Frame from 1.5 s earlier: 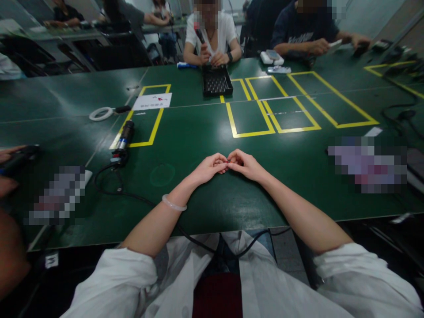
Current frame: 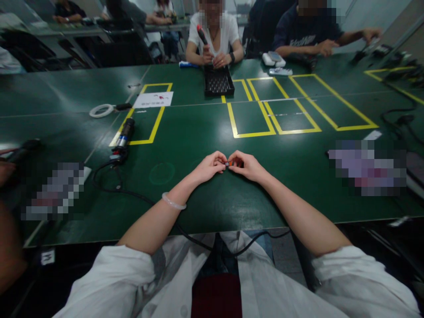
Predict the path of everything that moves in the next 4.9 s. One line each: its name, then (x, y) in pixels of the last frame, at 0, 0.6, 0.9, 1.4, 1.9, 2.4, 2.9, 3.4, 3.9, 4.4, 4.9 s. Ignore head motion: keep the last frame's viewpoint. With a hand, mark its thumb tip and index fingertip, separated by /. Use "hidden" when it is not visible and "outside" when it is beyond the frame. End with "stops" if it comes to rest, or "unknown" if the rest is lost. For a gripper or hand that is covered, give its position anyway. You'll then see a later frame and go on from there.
black and blue corded electric screwdriver: (123, 139) (123, 139) (123, 139) (124, 137) (155, 140) (216, 142) (227, 144) (228, 144) (230, 144) (200, 142) (131, 135)
left hand: (227, 168)/(226, 162) (225, 163)/(224, 158) (186, 151)/(184, 144) (126, 159)/(119, 152) (170, 159)/(160, 150) (220, 165)/(213, 149) (227, 168)/(223, 151) (228, 168)/(223, 150) (229, 164)/(223, 148) (196, 163)/(188, 147) (139, 152)/(124, 146)
right hand: (229, 168)/(229, 164) (231, 167)/(230, 162) (230, 166)/(230, 162) (229, 166)/(230, 162) (229, 164)/(229, 159) (231, 162)/(233, 157) stops

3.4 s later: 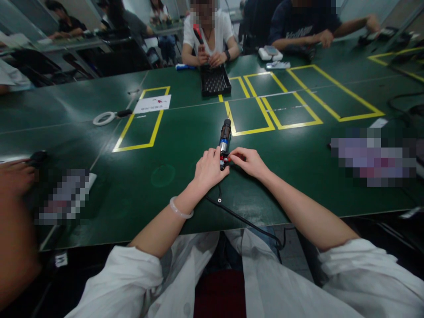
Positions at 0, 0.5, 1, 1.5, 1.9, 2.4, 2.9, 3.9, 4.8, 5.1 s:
black and blue corded electric screwdriver: (224, 142) (226, 142) (197, 142) (131, 140) (124, 140) stops
left hand: (227, 166)/(221, 148) (228, 163)/(221, 147) (195, 163)/(187, 148) (140, 156)/(126, 150) (134, 156)/(120, 149) (127, 153)/(117, 154) (172, 142)/(174, 141) (222, 156)/(224, 160) (226, 168)/(225, 164) (227, 169)/(224, 163)
right hand: (230, 158)/(230, 160) (230, 157)/(231, 159) (231, 158)/(230, 157) (231, 159)/(230, 159) (231, 160)/(230, 160) (231, 161)/(229, 162) (230, 161)/(229, 162) (226, 167)/(227, 163) stops

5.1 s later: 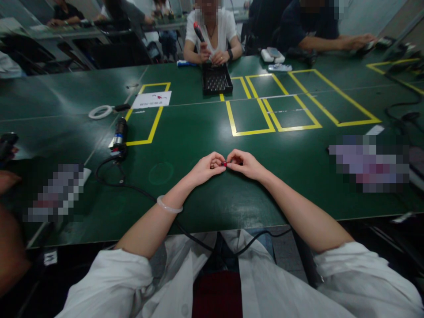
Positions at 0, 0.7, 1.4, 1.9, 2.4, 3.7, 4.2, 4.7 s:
black and blue corded electric screwdriver: (119, 138) (119, 138) (119, 138) (118, 137) hidden (228, 147) stops
left hand: (226, 170)/(224, 163) (225, 170)/(223, 163) (180, 148)/(179, 142) (129, 153)/(117, 150) unknown

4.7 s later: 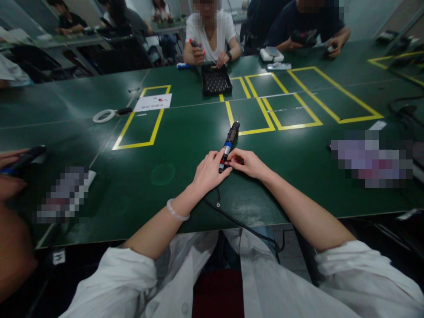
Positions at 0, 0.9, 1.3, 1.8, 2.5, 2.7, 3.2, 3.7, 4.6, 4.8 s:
black and blue corded electric screwdriver: (229, 146) (225, 144) (182, 139) (137, 137) (127, 132) stops
left hand: (230, 169)/(226, 149) (222, 166)/(218, 147) (185, 156)/(177, 141) (148, 149)/(135, 142) (137, 147)/(123, 140) (135, 148)/(122, 140) (132, 144)/(123, 143) (175, 137)/(175, 132) (219, 151)/(226, 155) (220, 152)/(222, 158)
right hand: (230, 164)/(229, 162) (233, 156)/(236, 159) (233, 158)/(235, 160) (233, 158)/(234, 161) (231, 159)/(233, 162) (229, 160)/(232, 163) (227, 156)/(231, 162) (227, 153)/(230, 160) (223, 162)/(225, 156) (223, 161)/(225, 156)

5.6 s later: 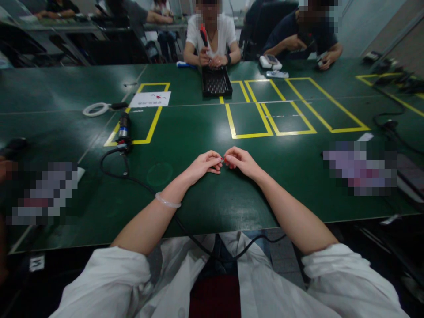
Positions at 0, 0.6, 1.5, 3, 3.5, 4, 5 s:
black and blue corded electric screwdriver: (124, 131) (124, 131) (124, 131) (124, 131) hidden hidden (220, 147)
left hand: (223, 160)/(220, 160) (224, 162)/(220, 160) (224, 165)/(220, 158) (157, 138)/(149, 130) unknown

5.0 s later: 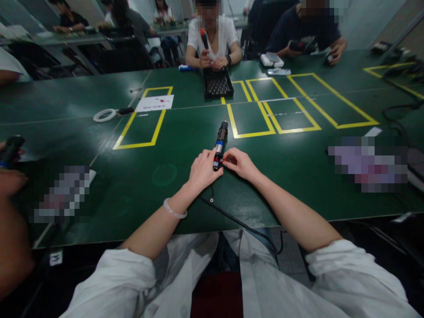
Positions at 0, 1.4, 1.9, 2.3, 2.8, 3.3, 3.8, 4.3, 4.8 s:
black and blue corded electric screwdriver: (220, 146) (215, 142) (166, 136) (130, 135) stops
left hand: (221, 168)/(218, 149) (214, 160)/(208, 144) (169, 152)/(159, 140) (139, 148)/(125, 141) (137, 149)/(125, 141) (135, 147)/(127, 141) (195, 141)/(193, 129) (227, 168)/(229, 153) (223, 160)/(222, 166)

